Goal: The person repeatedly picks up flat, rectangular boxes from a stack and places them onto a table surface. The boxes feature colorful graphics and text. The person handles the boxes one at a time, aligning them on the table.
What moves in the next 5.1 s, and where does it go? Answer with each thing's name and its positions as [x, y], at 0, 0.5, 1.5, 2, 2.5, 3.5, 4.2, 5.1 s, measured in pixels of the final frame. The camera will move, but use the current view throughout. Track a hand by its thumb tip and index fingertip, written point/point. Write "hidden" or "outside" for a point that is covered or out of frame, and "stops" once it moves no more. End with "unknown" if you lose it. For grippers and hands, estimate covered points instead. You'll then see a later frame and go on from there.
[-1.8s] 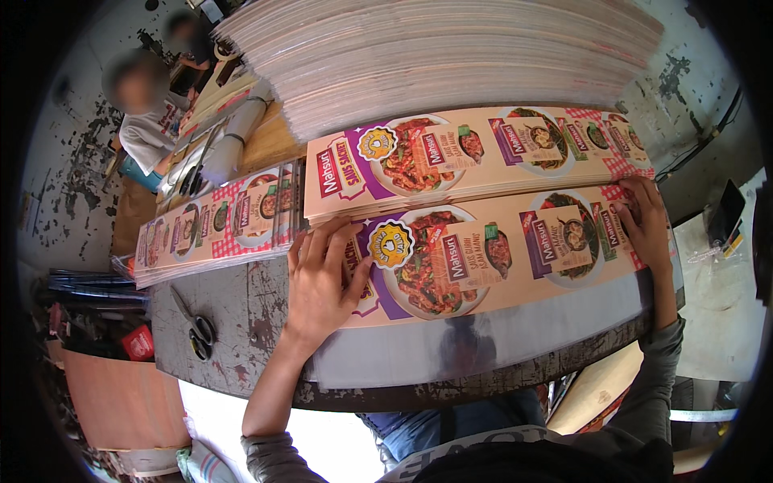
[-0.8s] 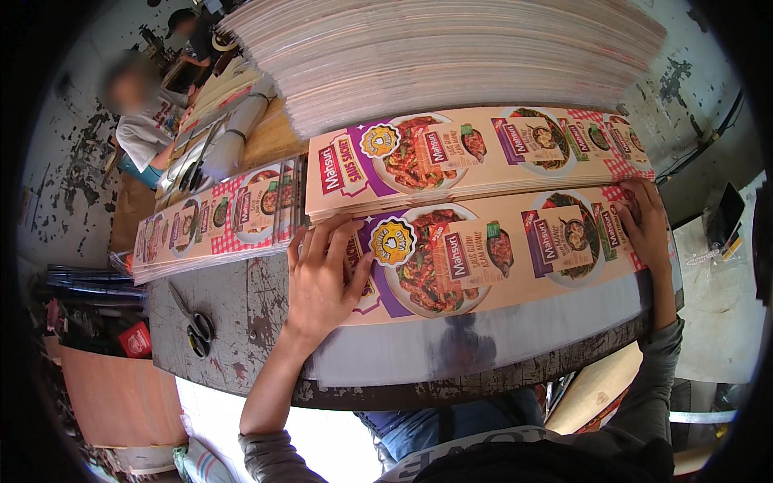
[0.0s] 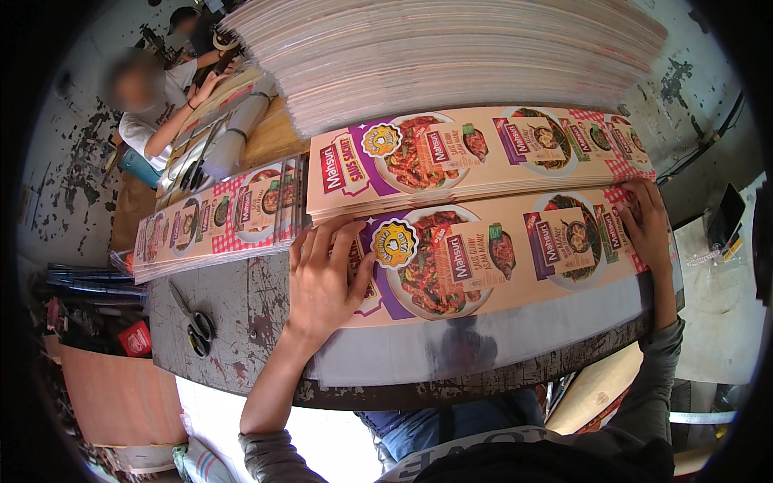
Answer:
printed Mahsuri flat box: [496, 255] [497, 256] [498, 259] [498, 264] [498, 267] [499, 272] stops

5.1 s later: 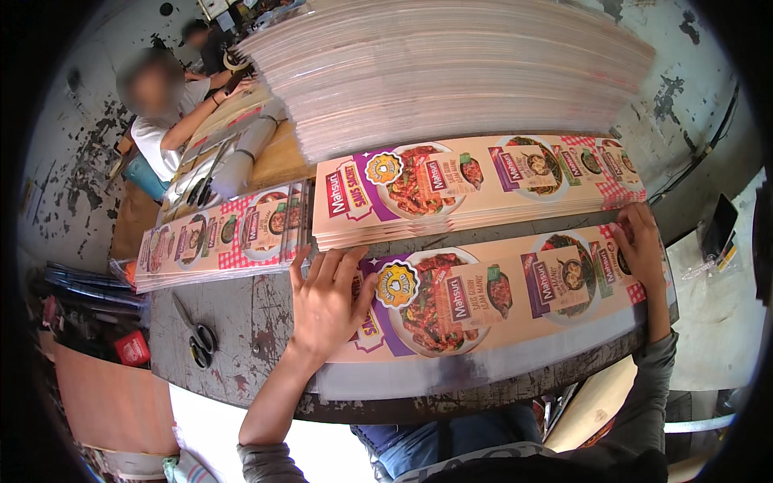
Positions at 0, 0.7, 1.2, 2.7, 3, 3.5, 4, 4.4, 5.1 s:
printed Mahsuri flat box: [495, 296] [492, 294] [492, 294] [493, 303] [494, 304] [494, 306] [497, 314] stops
clear plastic sleeve: [495, 333] [495, 333] [495, 333] [495, 333] [495, 333] [495, 333] [495, 333] [499, 319] [500, 315]
left hand: [366, 277]/[360, 251] [363, 278]/[354, 249] [362, 275]/[355, 246] [360, 273]/[355, 247] [361, 274]/[355, 247] [364, 275]/[356, 247] [364, 276]/[356, 252] [369, 276]/[356, 262] [389, 315]/[381, 276]
right hand: [616, 228]/[622, 218] [625, 230]/[631, 219] [624, 229]/[632, 218] [624, 228]/[634, 223] [626, 228]/[635, 226] [628, 227]/[635, 224] [627, 226]/[634, 225] [627, 226]/[634, 227] [620, 239]/[634, 232]

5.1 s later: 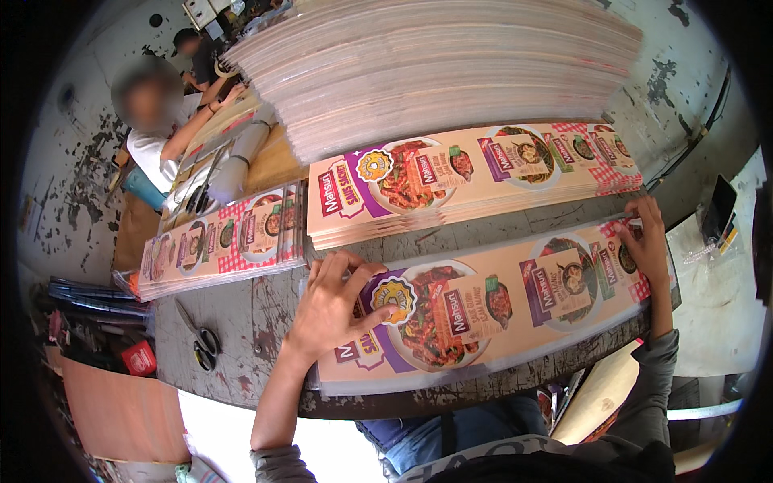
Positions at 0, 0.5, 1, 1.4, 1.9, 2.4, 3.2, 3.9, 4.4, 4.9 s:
printed Mahsuri flat box: [493, 304] [492, 305] [493, 303] [495, 310] [495, 311] [494, 314] [494, 311] [497, 283] [420, 190] [293, 196]
clear plastic sleeve: [493, 304] [493, 305] [493, 304] [495, 307] [495, 307] [495, 312] [497, 317] [499, 292] [422, 202] [292, 197]
left hand: [387, 310]/[377, 271] [385, 305]/[367, 277] [379, 291]/[364, 280] [382, 288]/[365, 282] [380, 291]/[357, 282] [342, 292]/[321, 285] [255, 236]/[293, 221] [325, 263]/[338, 249] [340, 259]/[345, 225] [277, 237]/[278, 213]
right hand: [617, 225]/[631, 216] [616, 232]/[634, 228] [617, 230]/[632, 224] [616, 229]/[633, 226] [616, 227]/[634, 226] [613, 228]/[632, 226] [628, 215]/[641, 219] [659, 194]/[656, 215] [611, 144]/[602, 157] [476, 123]/[482, 118]

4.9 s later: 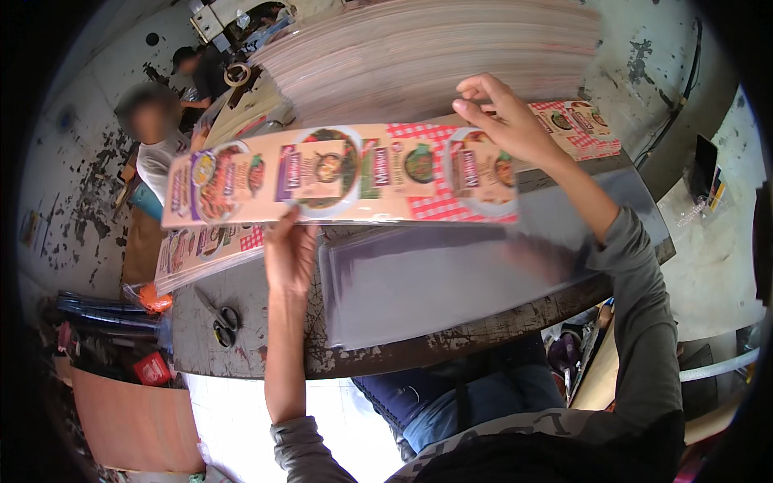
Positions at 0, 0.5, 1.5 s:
printed Mahsuri flat box: [308, 176] [228, 196] [228, 237]
clear plastic sleeve: [308, 175] [228, 194] [228, 236]
left hand: [295, 211]/[294, 193] [201, 234]/[200, 222] [219, 220]/[194, 218]
right hand: [456, 101]/[463, 101] [502, 160]/[500, 136] [504, 165]/[500, 124]

